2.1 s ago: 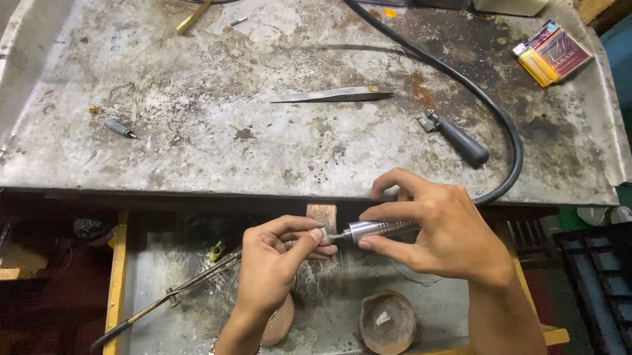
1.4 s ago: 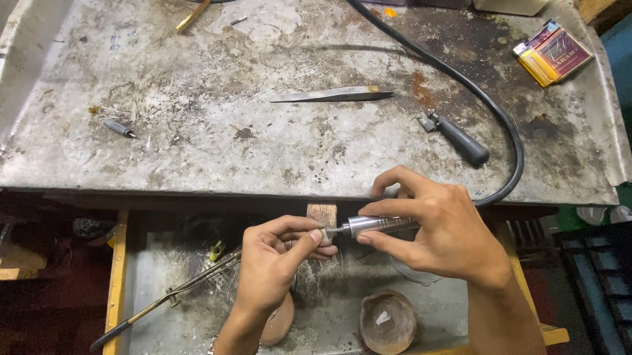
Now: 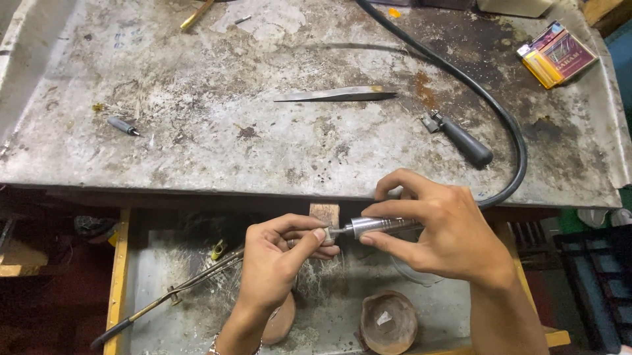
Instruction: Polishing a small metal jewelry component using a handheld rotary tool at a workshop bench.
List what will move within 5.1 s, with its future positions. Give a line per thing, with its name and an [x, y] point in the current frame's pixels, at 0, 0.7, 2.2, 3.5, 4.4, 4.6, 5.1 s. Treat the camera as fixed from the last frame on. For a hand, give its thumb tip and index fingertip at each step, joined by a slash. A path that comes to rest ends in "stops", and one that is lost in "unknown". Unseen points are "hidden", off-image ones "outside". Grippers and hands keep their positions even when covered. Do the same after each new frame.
silver rotary tool with black cable: [383, 225] [389, 229] [395, 220] [381, 225] [382, 222] [382, 220] [380, 227]
small metal jewelry piece: [328, 236] [327, 236] [312, 229] [325, 234] stops
left hand: [325, 232]/[326, 228] [325, 231]/[326, 227] [313, 231]/[315, 220] [326, 233]/[327, 226] stops

